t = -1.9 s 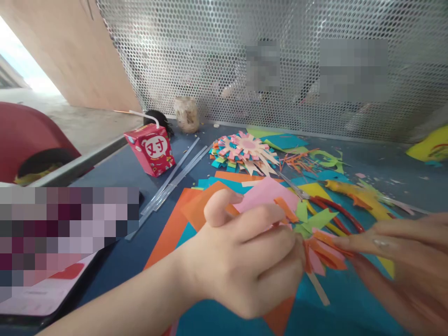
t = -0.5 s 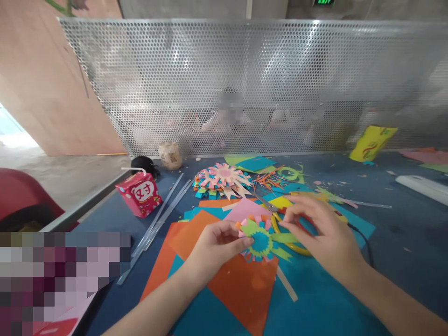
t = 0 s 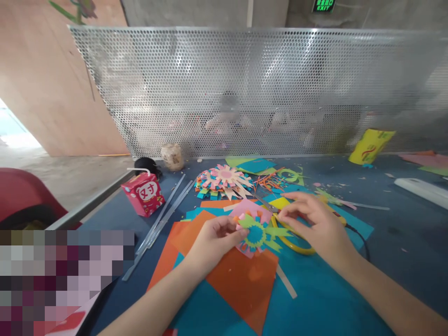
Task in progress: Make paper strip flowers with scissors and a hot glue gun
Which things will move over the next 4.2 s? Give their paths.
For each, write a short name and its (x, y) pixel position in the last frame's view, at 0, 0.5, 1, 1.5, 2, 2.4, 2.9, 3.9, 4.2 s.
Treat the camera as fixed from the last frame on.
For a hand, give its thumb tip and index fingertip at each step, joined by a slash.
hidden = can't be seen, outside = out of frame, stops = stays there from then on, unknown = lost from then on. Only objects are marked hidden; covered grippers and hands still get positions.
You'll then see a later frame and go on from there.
small multicolored paper flower with green tails: (255, 233) (232, 224) (229, 241) (228, 245) (229, 237) (227, 227) (234, 219) (233, 226) (233, 225)
left hand: (253, 231)/(242, 234) (233, 210)/(228, 212) (232, 227)/(233, 228) (229, 219)/(236, 225) (224, 212)/(235, 214) (225, 220)/(228, 207) (229, 217)/(228, 202) (230, 221)/(230, 208) (228, 219)/(229, 209)
right hand: (282, 214)/(282, 208) (282, 208)/(287, 200) (277, 224)/(285, 211) (261, 255)/(259, 253) (260, 243)/(257, 237) (232, 226)/(231, 218) (242, 217)/(242, 212) (267, 206)/(257, 193) (264, 207)/(257, 197)

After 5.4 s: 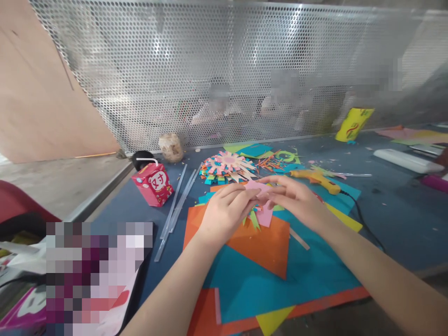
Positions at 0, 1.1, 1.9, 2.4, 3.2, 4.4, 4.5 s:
left hand: (257, 201)/(260, 196) (255, 200)/(262, 190) (261, 197)/(257, 179) (257, 193)/(253, 184) (270, 200)/(255, 194) (271, 197)/(261, 194) (272, 199)/(261, 194)
right hand: (265, 193)/(259, 182) (269, 191)/(261, 182) (267, 193)/(264, 181) (282, 189)/(276, 188) (266, 206)/(254, 198) (272, 192)/(267, 193) (269, 197)/(264, 198)

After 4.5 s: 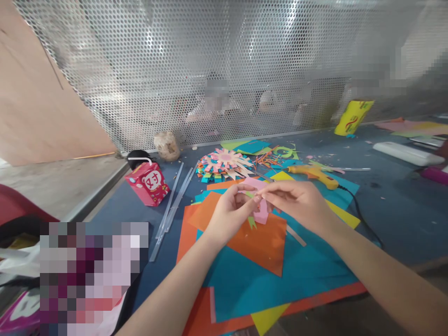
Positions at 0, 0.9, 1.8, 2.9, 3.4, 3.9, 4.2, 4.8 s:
small multicolored paper flower with green tails: (251, 203) (250, 204) (251, 205) (242, 198) stops
left hand: (267, 196)/(256, 191) (260, 199)/(253, 194) (256, 203)/(252, 196) (240, 207)/(233, 190) (242, 209)/(232, 193) stops
right hand: (264, 194)/(258, 195) (267, 198)/(262, 204) (265, 200)/(262, 204) (264, 231)/(252, 228) (251, 221)/(247, 222) (257, 238)/(255, 241) (266, 252)/(251, 253) (297, 280)/(272, 270)

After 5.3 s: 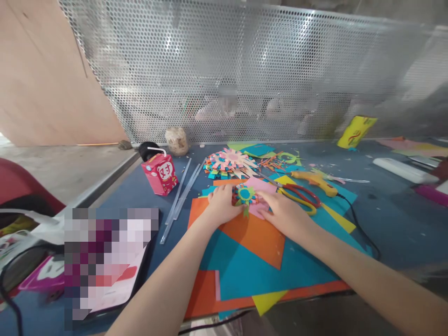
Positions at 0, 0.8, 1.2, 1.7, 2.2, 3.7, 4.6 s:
right hand: (262, 208)/(254, 193) (295, 197)/(292, 189) (290, 225)/(278, 217) (289, 234)/(275, 227) (300, 243)/(282, 237) (297, 238)/(284, 226) (302, 250)/(285, 238)

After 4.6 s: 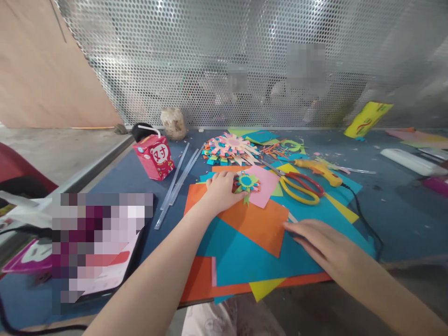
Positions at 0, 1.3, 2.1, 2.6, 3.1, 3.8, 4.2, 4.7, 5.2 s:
pale pink paper strip: (293, 220) (312, 258) (309, 225) stops
left hand: (248, 193)/(238, 178) (248, 192)/(238, 179) (247, 192)/(239, 177) (247, 191)/(238, 176) (247, 191)/(238, 177) (247, 181)/(236, 169) (288, 190)/(275, 155) (298, 196)/(286, 162) (340, 276)/(346, 266)
right hand: (303, 239)/(286, 227) (337, 268)/(304, 252) (305, 207)/(292, 196) (351, 280)/(323, 268) (367, 294)/(336, 280) (305, 219)/(334, 233) (286, 188)/(293, 205) (294, 192)/(301, 216) (307, 149)/(304, 166)

